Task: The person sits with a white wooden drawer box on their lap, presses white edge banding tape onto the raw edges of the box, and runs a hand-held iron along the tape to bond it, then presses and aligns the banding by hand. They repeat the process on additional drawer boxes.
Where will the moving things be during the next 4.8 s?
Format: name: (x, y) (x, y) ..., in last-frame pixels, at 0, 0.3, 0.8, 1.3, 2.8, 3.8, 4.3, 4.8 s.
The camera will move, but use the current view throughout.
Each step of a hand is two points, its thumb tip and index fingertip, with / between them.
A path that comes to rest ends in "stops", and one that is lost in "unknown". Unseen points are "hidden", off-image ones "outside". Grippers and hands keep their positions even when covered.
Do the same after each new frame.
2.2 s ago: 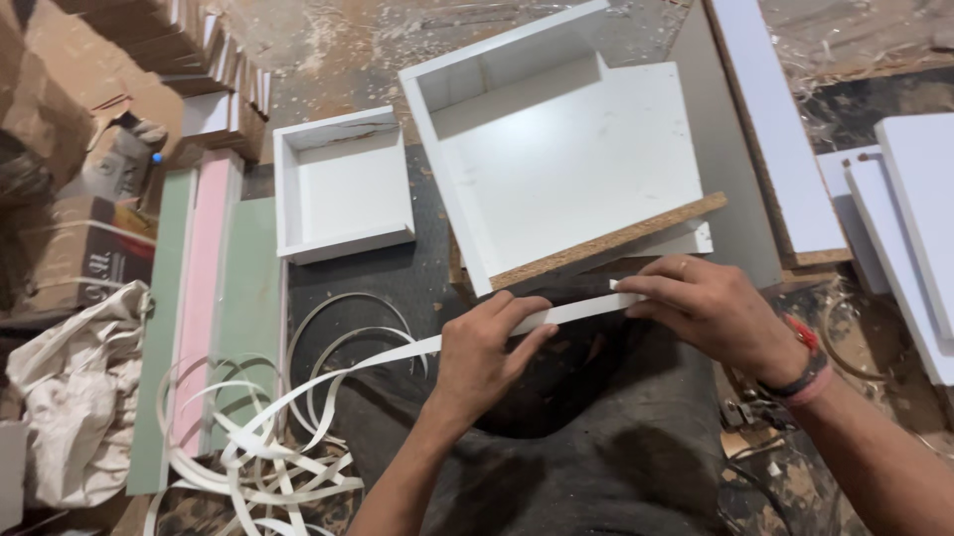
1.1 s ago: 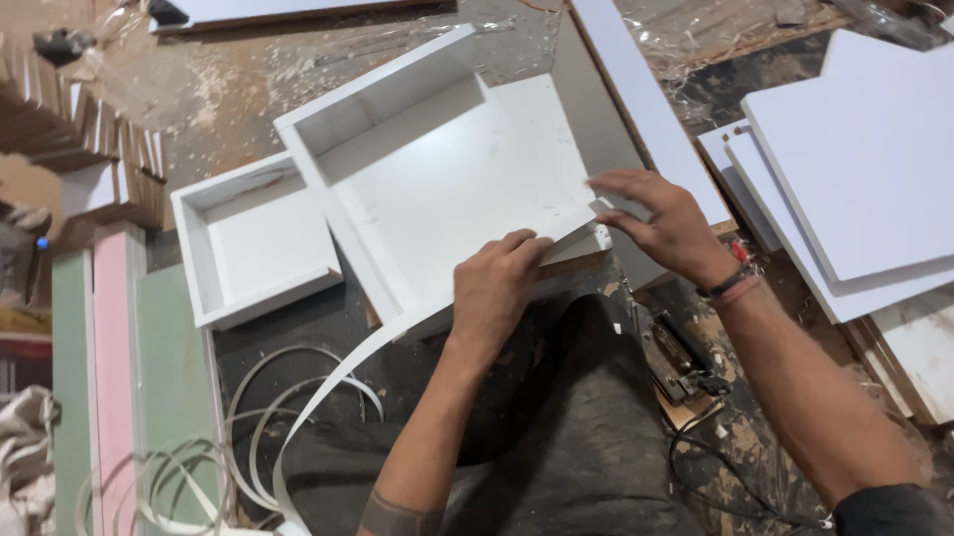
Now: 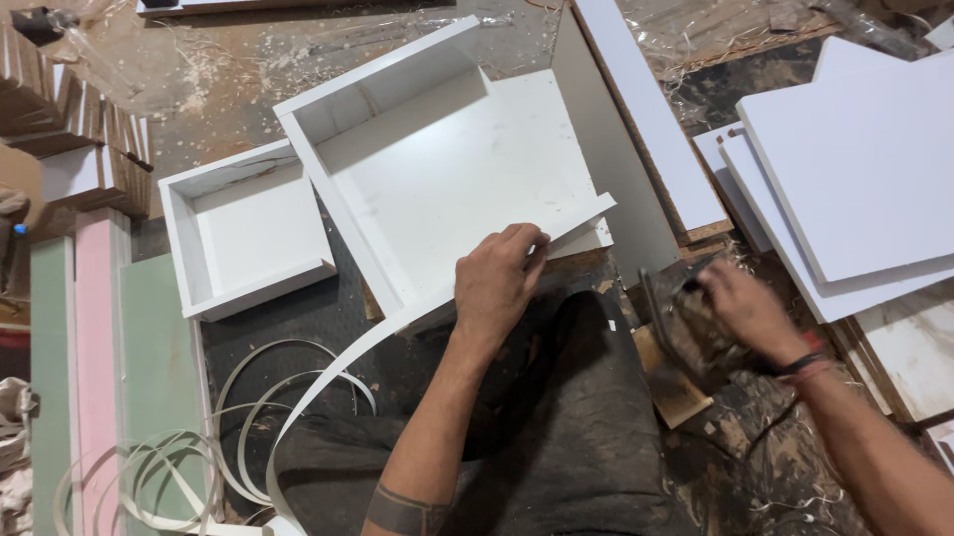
metal iron with black handle: (693, 331) (694, 235) (578, 235) (453, 310) (404, 343) (427, 334) (570, 246) (728, 348)
white edge banding tape: (358, 348) (354, 356) (336, 372) (290, 428) (265, 455) (229, 453) stops
left hand: (544, 244)/(539, 245) (545, 249)/(540, 250) (534, 257)/(527, 254) (402, 344)/(400, 333) (398, 380)/(387, 386) (401, 354)/(362, 302) (400, 351)/(406, 322) (410, 336)/(403, 327)
right hand: (699, 268)/(696, 276) (713, 151)/(712, 166) (553, 149)/(573, 157) (413, 221)/(449, 220) (371, 254)/(400, 235) (387, 249)/(414, 232) (556, 148)/(572, 145) (711, 303)/(716, 293)

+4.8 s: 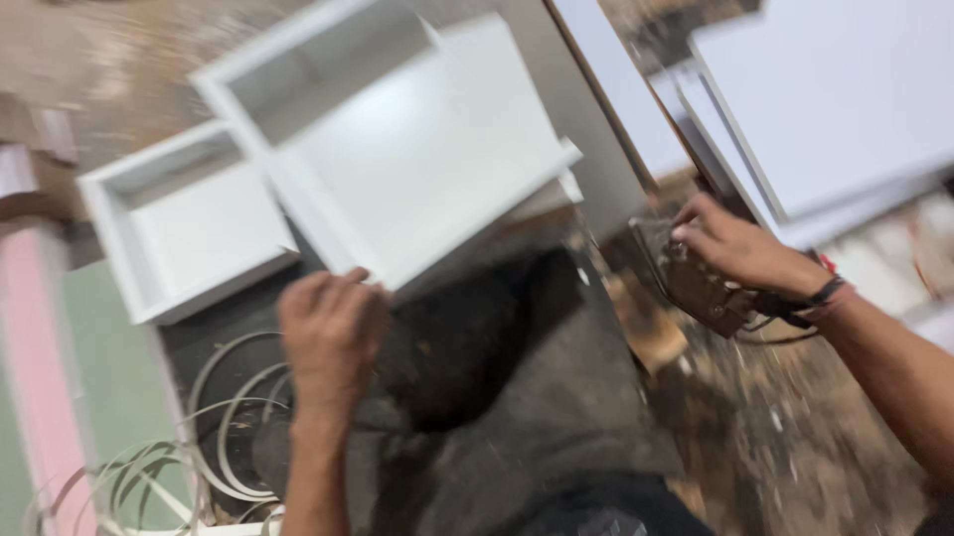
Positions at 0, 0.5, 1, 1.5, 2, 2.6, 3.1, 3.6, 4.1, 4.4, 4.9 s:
white wooden drawer box: (395, 141) (412, 130) (403, 133) (402, 125) (390, 132) (385, 126) (385, 126) (385, 126) (397, 127) (420, 122) (440, 191)
metal iron with black handle: (701, 275) (760, 522) (647, 295) (638, 287) stops
left hand: (383, 297)/(375, 289) (392, 287)/(382, 284) (392, 289)/(385, 283) (393, 287)/(387, 275) (390, 290)/(383, 280) (384, 284)/(381, 279) (552, 216)/(522, 162) (416, 269)/(401, 232) (435, 283)/(399, 223) (304, 251)/(342, 196) (394, 297)/(396, 284)
right hand: (681, 233)/(685, 225) (725, 431)/(728, 449) (625, 250)/(639, 253) (559, 158)/(559, 134) (495, 178)/(496, 159) (493, 142)/(490, 125) (497, 119)/(482, 104) (434, 211)/(413, 141) (546, 117)/(526, 99) (595, 118)/(577, 93) (578, 199)/(586, 172)

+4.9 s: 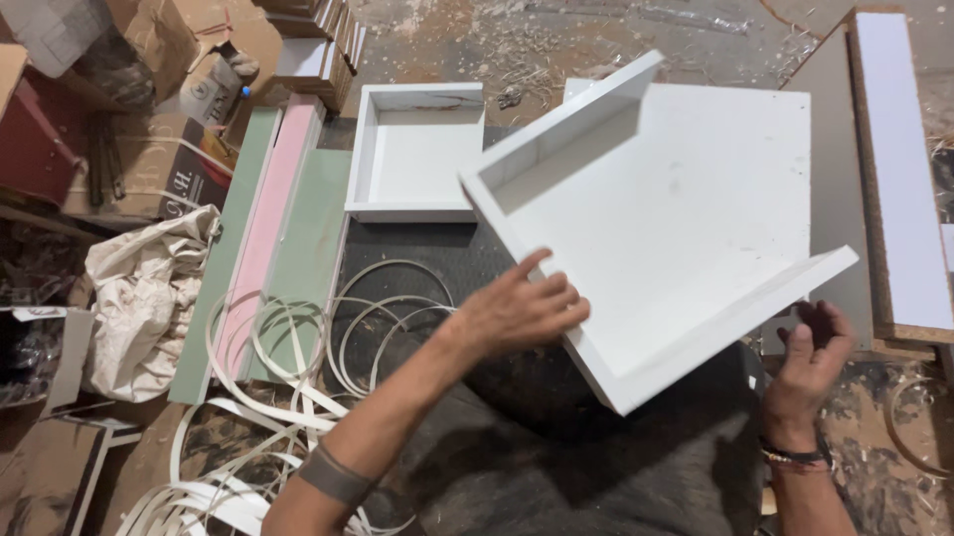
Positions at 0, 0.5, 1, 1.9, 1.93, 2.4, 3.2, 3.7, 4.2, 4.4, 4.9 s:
white wooden drawer box: (663, 238) (657, 242) (389, 167) (424, 166) (425, 166) (404, 159) (420, 162) (414, 162) (413, 172) stops
white wooden drawer box: (581, 89) (581, 89) (581, 89) (581, 89) (581, 89) (581, 89) (581, 89) (581, 89) (581, 89) (581, 89) (674, 185)
white edge banding tape: (291, 409) (291, 409) (291, 409) (291, 409) (291, 409) (291, 409) (291, 409) (291, 409) (291, 409) (382, 340) (421, 301)
left hand: (565, 306)/(577, 297) (547, 292)/(562, 288) (440, 311)/(404, 283) (420, 146)/(449, 139) (422, 145)/(448, 140) (488, 181)/(488, 152) (472, 205)/(491, 189) (455, 215)/(477, 189) (461, 305)/(468, 291) (475, 294)/(476, 295) (525, 220)/(529, 180)
right hand: (806, 316)/(827, 294) (747, 338)/(769, 318) (654, 368)/(663, 338) (672, 380)/(663, 373) (672, 377)/(663, 371) (651, 367)/(645, 367) (649, 389)/(646, 390) (651, 395)/(652, 390) (652, 396)/(647, 391) (678, 368)/(677, 355) (776, 225)/(777, 237)

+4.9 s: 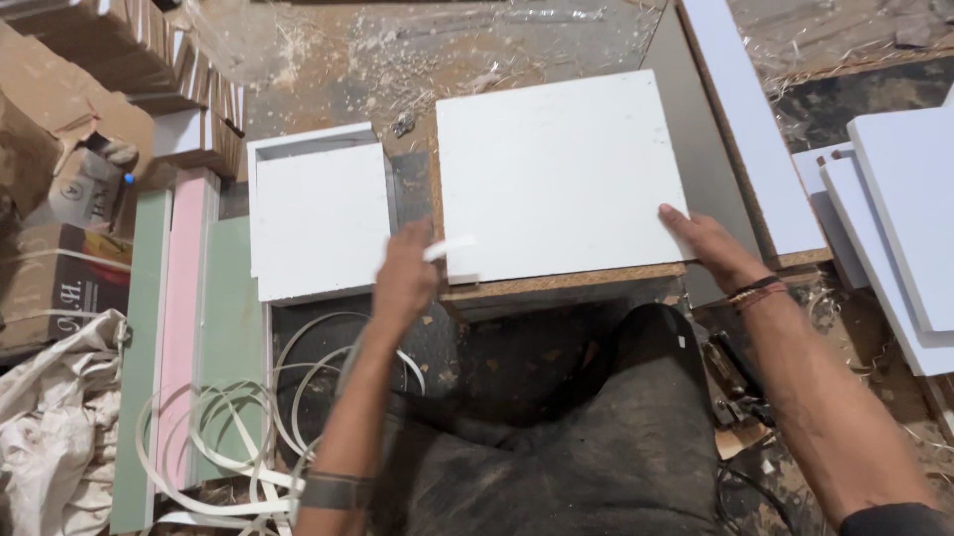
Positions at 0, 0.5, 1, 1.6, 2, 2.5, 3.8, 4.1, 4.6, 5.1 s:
white wooden drawer box: (559, 179) (589, 140) (546, 226) (539, 221) (530, 213) (552, 192) (543, 191) stops
white edge banding tape: (355, 350) (350, 364) (326, 380) (332, 364) (389, 390) (366, 383) (435, 315) (443, 313) (452, 314) (454, 308)
left hand: (429, 246)/(423, 207) (434, 237)/(423, 211) (350, 253)/(385, 231) (476, 309)/(449, 284) (486, 344)/(478, 338) (493, 327)/(471, 317) (629, 297)/(637, 263) (651, 268)/(656, 261) (655, 268)/(653, 263) (652, 269)/(647, 266)
right hand: (652, 195)/(662, 203) (716, 148)/(737, 104) (648, 334)/(617, 360) (683, 276)/(661, 267) (576, 354)/(566, 270) (658, 266)/(638, 235) (708, 260)/(706, 232) (757, 243)/(760, 207) (743, 279)/(754, 289) (733, 329)/(740, 329)

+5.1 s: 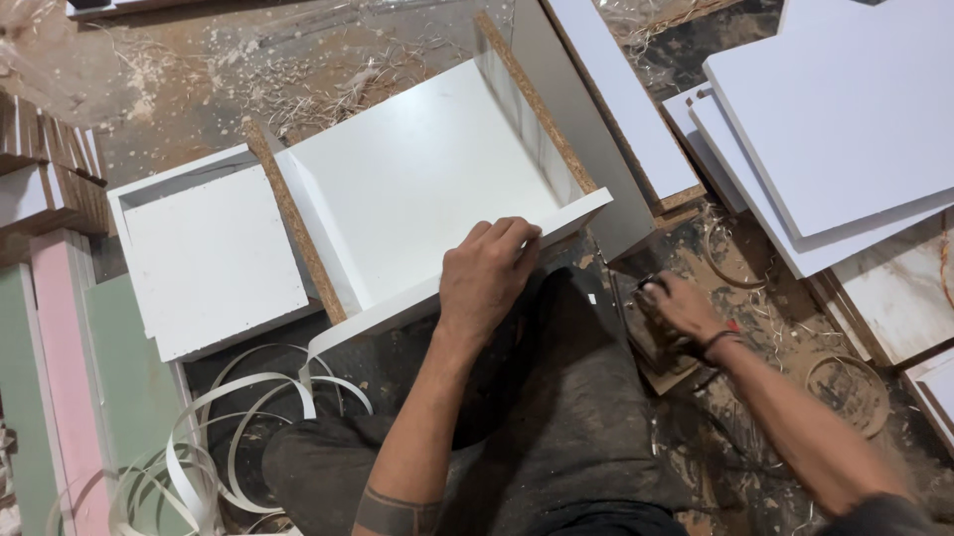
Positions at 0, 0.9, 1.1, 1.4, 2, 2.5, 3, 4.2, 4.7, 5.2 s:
metal iron with black handle: (656, 328) (606, 215) (561, 234) (520, 254) (578, 227) (398, 307) (324, 344) (319, 346) (336, 343) (458, 276)
white edge banding tape: (365, 320) (359, 324) (347, 330) (340, 333) (343, 333) (241, 390) (229, 393) (199, 472) stops
left hand: (534, 239)/(529, 237) (535, 241)/(524, 240) (491, 265)/(479, 265) (466, 280)/(454, 270) (469, 277)/(452, 268) (356, 331)/(321, 303) (343, 324)/(348, 329) (310, 389)/(272, 368) (312, 365)/(298, 346) (342, 341)/(331, 332)
right hand: (634, 275)/(642, 274) (587, 145)/(607, 140) (537, 167)/(561, 160) (491, 191)/(515, 176) (566, 150)/(593, 146) (365, 233)/(409, 226) (304, 262)/(350, 258) (309, 261)/(348, 264) (317, 269)/(350, 273) (452, 199)/(477, 214)

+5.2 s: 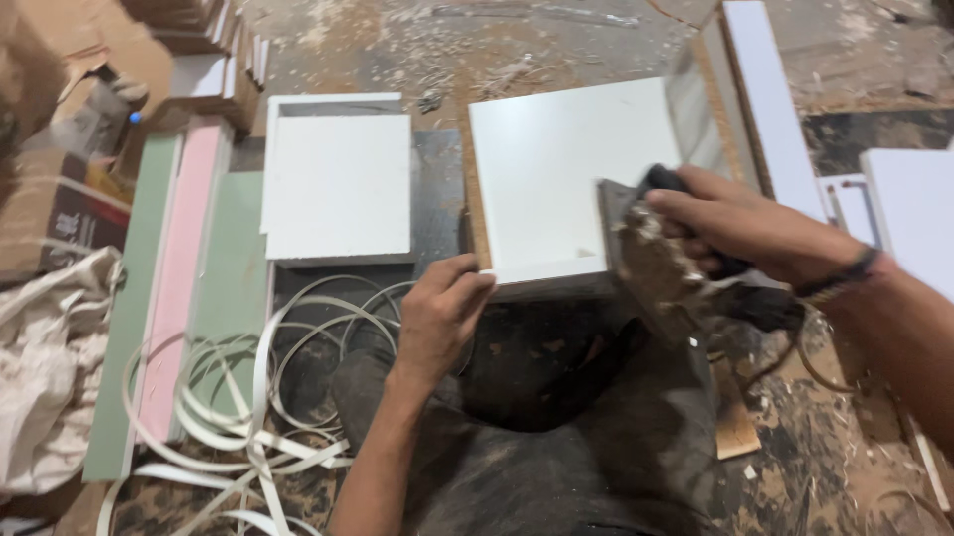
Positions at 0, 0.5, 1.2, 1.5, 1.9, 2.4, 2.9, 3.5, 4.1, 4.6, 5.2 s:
white wooden drawer box: (581, 179) (581, 179) (581, 179) (591, 180) (600, 183) (604, 186) (602, 173) stops
metal iron with black handle: (659, 261) (667, 274) outside (775, 528) (755, 386) (746, 385) stops
left hand: (493, 288)/(486, 277) (488, 291)/(483, 278) (497, 300)/(492, 260) (484, 296)/(485, 267) (496, 294)/(493, 274) (507, 293)/(507, 268) (525, 290)/(474, 214) (506, 289)/(482, 240) (574, 317)/(574, 221) (569, 300)/(572, 223) (538, 291)/(533, 242)
right hand: (651, 193)/(659, 216) (622, 209)/(625, 223) outside (746, 470)/(744, 482) (733, 369)/(761, 357) (820, 471)/(841, 464) (683, 208)/(683, 154) (407, 342)/(369, 270) (730, 239)/(724, 181) (742, 224)/(743, 174) (767, 237)/(755, 248)

